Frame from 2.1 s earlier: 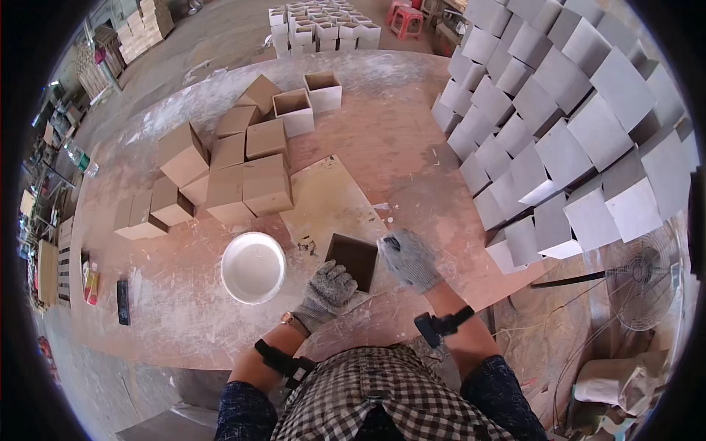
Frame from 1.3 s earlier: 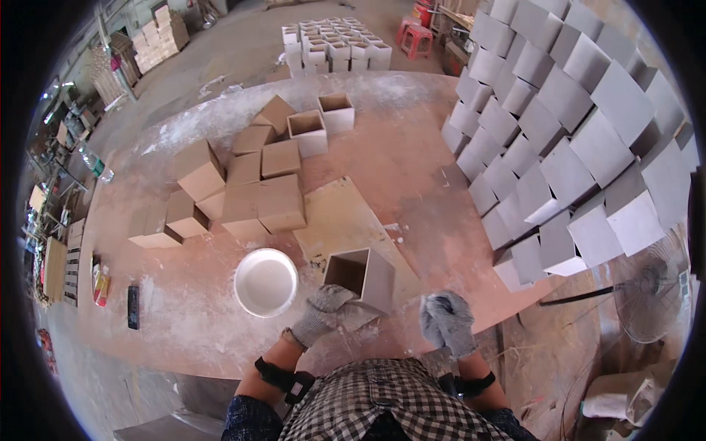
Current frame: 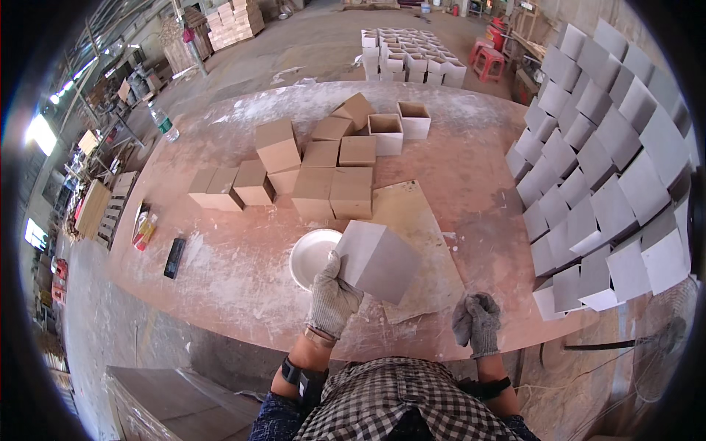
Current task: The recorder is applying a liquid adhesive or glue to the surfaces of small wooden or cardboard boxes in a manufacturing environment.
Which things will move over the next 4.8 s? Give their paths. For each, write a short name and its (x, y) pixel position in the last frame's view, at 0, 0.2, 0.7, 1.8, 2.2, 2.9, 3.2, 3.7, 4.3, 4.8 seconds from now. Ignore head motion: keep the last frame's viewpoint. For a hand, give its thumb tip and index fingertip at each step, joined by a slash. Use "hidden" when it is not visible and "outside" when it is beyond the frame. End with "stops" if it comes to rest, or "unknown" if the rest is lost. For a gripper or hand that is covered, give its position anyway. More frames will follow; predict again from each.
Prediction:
white-coated open box: (377, 261) (388, 252) (415, 278) (381, 279) (457, 166) outside (572, 1) (573, 20) stops
gray wadded applicator cloth: (464, 320) (472, 322) (475, 302) (461, 331) (527, 358) hidden hidden hidden hidden hidden
left hand: (330, 254)/(345, 249) (352, 253)/(362, 243) (412, 318)/(416, 313) (380, 321)/(384, 312) (469, 215)/(475, 202) outside (593, 8)/outside (591, 19)/(588, 12) (586, 15)/(586, 9) (584, 13)/(584, 1)
right hand: (469, 301)/(471, 299) (475, 299)/(476, 308) (481, 289)/(475, 296) (463, 316)/(458, 326) (530, 344)/(529, 345) (508, 389)/(510, 388) (545, 364)/(541, 363) (553, 347)/(548, 347) (556, 339)/(552, 340) (557, 336)/(552, 337)

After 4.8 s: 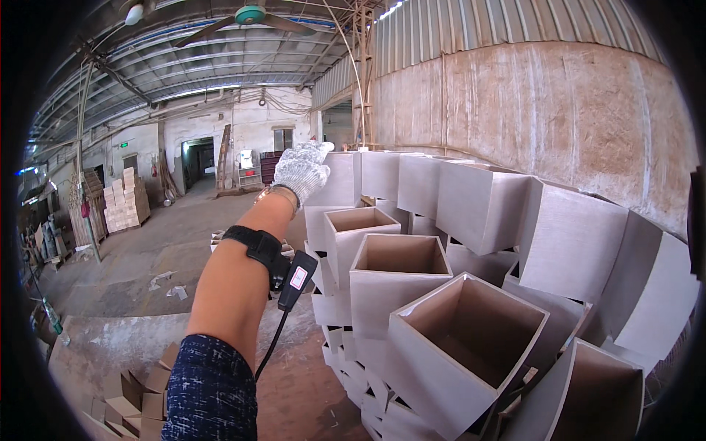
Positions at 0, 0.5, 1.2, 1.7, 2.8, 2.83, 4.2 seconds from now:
brown open box: outside outside outside outside outside outside (186, 431)
left hand: (326, 169)/(328, 146) (336, 166)/(328, 152) (322, 152)/(308, 136) outside unknown

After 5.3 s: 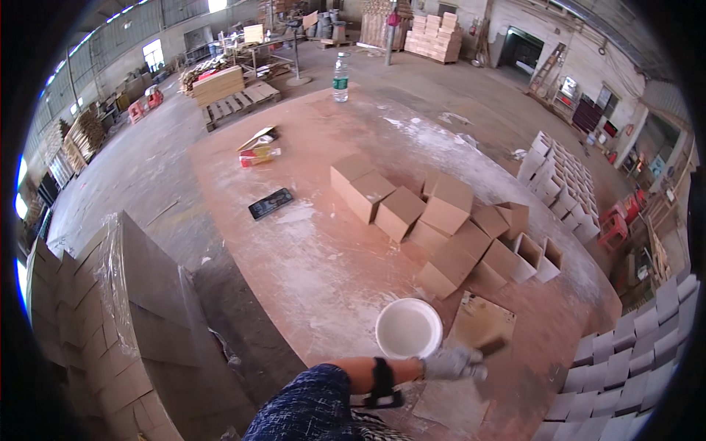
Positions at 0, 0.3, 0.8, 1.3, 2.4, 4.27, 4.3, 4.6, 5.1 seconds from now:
brown open box: (481, 331) (420, 398) (352, 344) (369, 376) (404, 407) (420, 414) (421, 414) (418, 413) (424, 409)
gray wadded applicator cloth: hidden hidden (415, 416) (387, 397) (422, 428) (439, 400) (433, 400) (415, 434) (406, 427)
left hand: (482, 375)/(472, 367) (410, 403)/(396, 399) (323, 320)/(339, 326) (350, 346)/(362, 358) (381, 390)/(383, 385) (407, 386)/(417, 390) (408, 388)/(417, 391) (401, 381)/(414, 388) (413, 386)/(418, 387)
right hand: (485, 414)/(478, 411) (476, 408)/(469, 405) (437, 404)/(437, 403) (393, 393)/(399, 393) (418, 429)/(420, 425) (436, 407)/(439, 405) (432, 403)/(435, 401) (417, 439)/(416, 434) (410, 435)/(407, 430)

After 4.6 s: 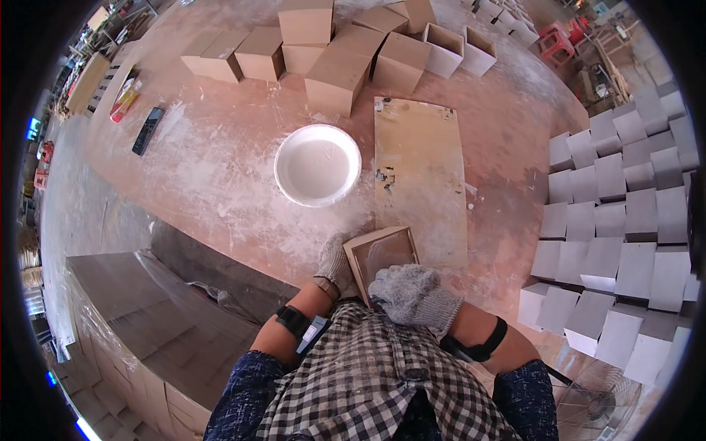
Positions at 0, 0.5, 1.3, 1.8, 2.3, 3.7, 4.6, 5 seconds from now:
gray wadded applicator cloth: (381, 295) (362, 291) (384, 292) (378, 289) (386, 268) (384, 288) (409, 244) (384, 270)
left hand: (346, 233)/(366, 234) (360, 233)/(368, 231) (346, 229)/(362, 230) (347, 228)/(364, 232) (356, 237)/(360, 232) stops
right hand: (386, 301)/(382, 295) (372, 300)/(366, 295) (390, 296)/(388, 291) (380, 295)/(378, 289) (386, 277)/(387, 261) (406, 293)/(405, 290) (402, 241)/(411, 239) (383, 262)/(391, 257)

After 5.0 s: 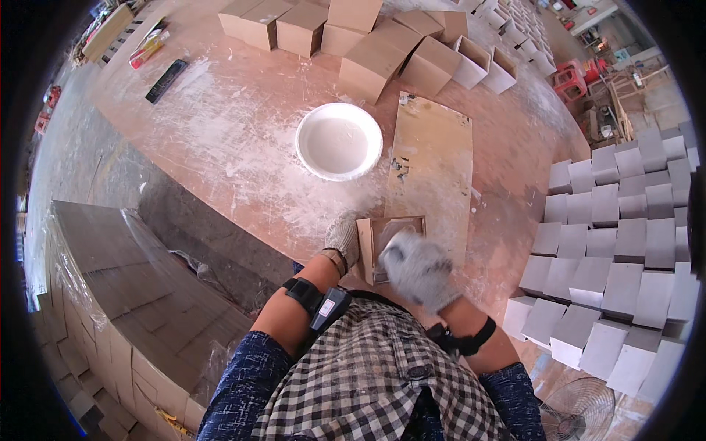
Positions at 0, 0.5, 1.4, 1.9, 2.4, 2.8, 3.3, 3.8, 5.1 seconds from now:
brown open box: (389, 249) (389, 248) (394, 247) (391, 246) (394, 248) (394, 250) (403, 242) stops
gray wadded applicator cloth: (392, 254) (392, 263) (426, 224) (388, 234) (425, 218) (429, 265) (442, 215) (442, 268) (474, 265)
left hand: (357, 218)/(368, 222) (355, 223)/(361, 222) (360, 213)/(371, 218) (362, 214)/(374, 219) (359, 215)/(366, 221) (358, 219)/(365, 222) (360, 204)/(367, 212) (370, 195)/(372, 210) (368, 203)/(365, 193)
right hand: (393, 245)/(400, 242) (386, 262)/(395, 259) (415, 219)/(422, 216) (383, 232)/(393, 227) (423, 219)/(430, 215) (427, 267)/(434, 267) (438, 210)/(443, 208) (440, 263)/(443, 257) (465, 251)/(465, 252)

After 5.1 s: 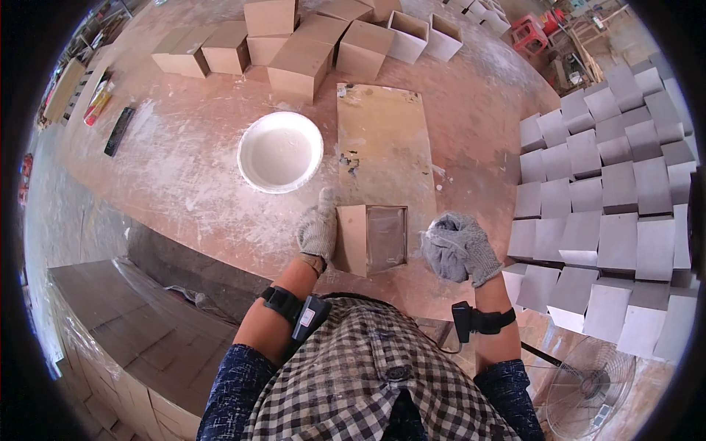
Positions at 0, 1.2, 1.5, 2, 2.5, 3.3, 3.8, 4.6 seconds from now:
gray wadded applicator cloth: (441, 248) (420, 263) (406, 269) (391, 250) (389, 242) (362, 253) (386, 224) (404, 221)
left hand: (326, 205)/(323, 195) (351, 202)/(355, 221) (339, 199)/(350, 221) (326, 205)/(343, 215) (321, 207)/(340, 216) (310, 210)/(333, 216) (309, 210)/(333, 223) (310, 205)/(337, 222)
right hand: (428, 235)/(429, 236) (416, 264)/(419, 255) (398, 257)/(397, 252) (387, 244)/(390, 242) (385, 236)/(390, 233) (358, 246)/(361, 242) (379, 204)/(388, 200) (398, 210)/(399, 208)

